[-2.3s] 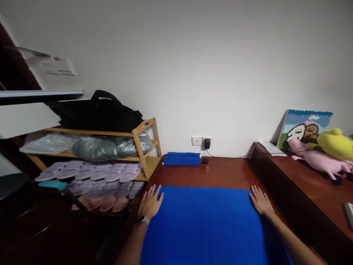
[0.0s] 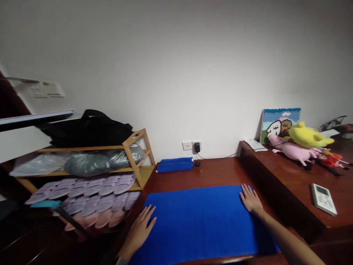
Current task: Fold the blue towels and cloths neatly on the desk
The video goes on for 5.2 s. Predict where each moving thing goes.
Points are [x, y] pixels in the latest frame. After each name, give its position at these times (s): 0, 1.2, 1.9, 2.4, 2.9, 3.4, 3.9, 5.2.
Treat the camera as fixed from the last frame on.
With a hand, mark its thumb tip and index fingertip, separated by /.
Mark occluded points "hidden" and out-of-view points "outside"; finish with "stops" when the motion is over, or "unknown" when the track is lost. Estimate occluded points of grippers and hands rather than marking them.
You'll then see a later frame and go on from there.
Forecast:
blue towel with white tag: [200, 221] [202, 223] [203, 219] [201, 221] [208, 222] [207, 220] [210, 216] [208, 223]
left hand: [154, 217]/[155, 207] [154, 224]/[154, 212] [152, 225]/[152, 211] [153, 225]/[153, 212] [161, 204]/[161, 196] [163, 201]/[160, 193] stops
right hand: [241, 194]/[243, 186] [257, 243]/[254, 226] [187, 209]/[188, 198] [244, 193]/[243, 185] [243, 197]/[242, 188] [244, 196]/[242, 187] [183, 202]/[183, 193] [245, 191]/[247, 184]

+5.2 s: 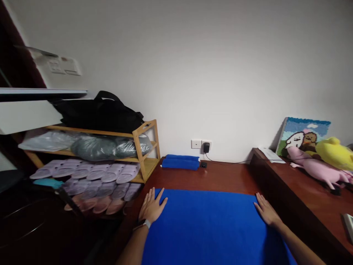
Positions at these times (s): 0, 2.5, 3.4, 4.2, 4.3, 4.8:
blue towel with white tag: [210, 230] [192, 234] [169, 239] [186, 261] outside outside
left hand: [165, 198]/[162, 187] [208, 254]/[208, 246] outside outside outside outside
right hand: [252, 202]/[254, 194] [216, 173]/[214, 175] [153, 195]/[149, 194] [209, 197]/[206, 194] [225, 193]/[221, 189] [300, 207]/[280, 196]

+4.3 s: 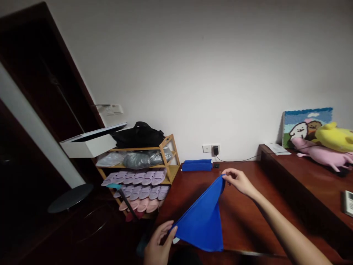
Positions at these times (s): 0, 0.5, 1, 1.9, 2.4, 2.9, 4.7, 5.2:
blue towel with white tag: [204, 221] [245, 224] [265, 223] [216, 208] [219, 210] [218, 210] [220, 212] [217, 210]
left hand: [176, 228]/[172, 224] [201, 229]/[195, 220] [227, 240]/[222, 238] [191, 226]/[191, 223] [191, 230]/[192, 227] [189, 224]/[189, 219] unknown
right hand: [222, 176]/[222, 175] [261, 174]/[258, 173] [283, 177]/[280, 174] [230, 204]/[228, 196] [233, 189]/[233, 183] stops

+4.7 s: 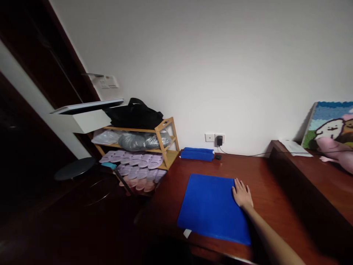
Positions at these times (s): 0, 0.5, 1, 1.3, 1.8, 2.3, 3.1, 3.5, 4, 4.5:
blue towel with white tag: [214, 206] [211, 203] [209, 201] [211, 204] [213, 203] [211, 200] [212, 204] stops

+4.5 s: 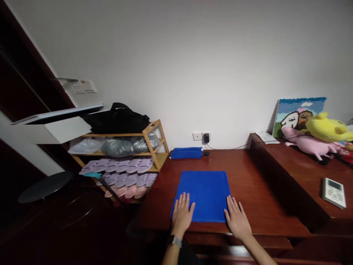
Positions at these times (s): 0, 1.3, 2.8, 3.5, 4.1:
left hand: [194, 204]/[189, 194] [215, 195]/[215, 185] [191, 188]/[185, 181] [197, 177]/[194, 171] [190, 175]/[188, 168]
right hand: [224, 209]/[227, 197] [223, 193]/[225, 184] [219, 176]/[222, 170] stops

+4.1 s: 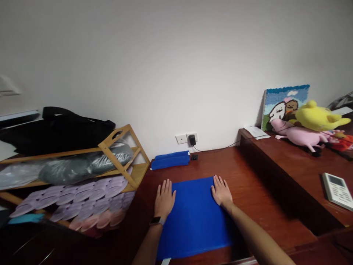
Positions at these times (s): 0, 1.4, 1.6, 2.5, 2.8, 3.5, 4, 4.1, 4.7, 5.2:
left hand: [176, 189]/[174, 180] [153, 223]/[152, 213] [153, 222]/[153, 212] [197, 208]/[192, 196] [172, 216]/[163, 206] [212, 217]/[207, 201] [170, 234]/[162, 219] [169, 235]/[161, 221] [177, 224]/[177, 211] [188, 234]/[182, 217]
right hand: [212, 185]/[214, 175] [213, 187]/[215, 177] [215, 194]/[218, 184] [216, 201]/[217, 189] [217, 201]/[218, 189] [217, 219]/[219, 203] [217, 218]/[220, 203] [217, 219]/[221, 204] [218, 233]/[219, 215] [219, 233]/[221, 214]

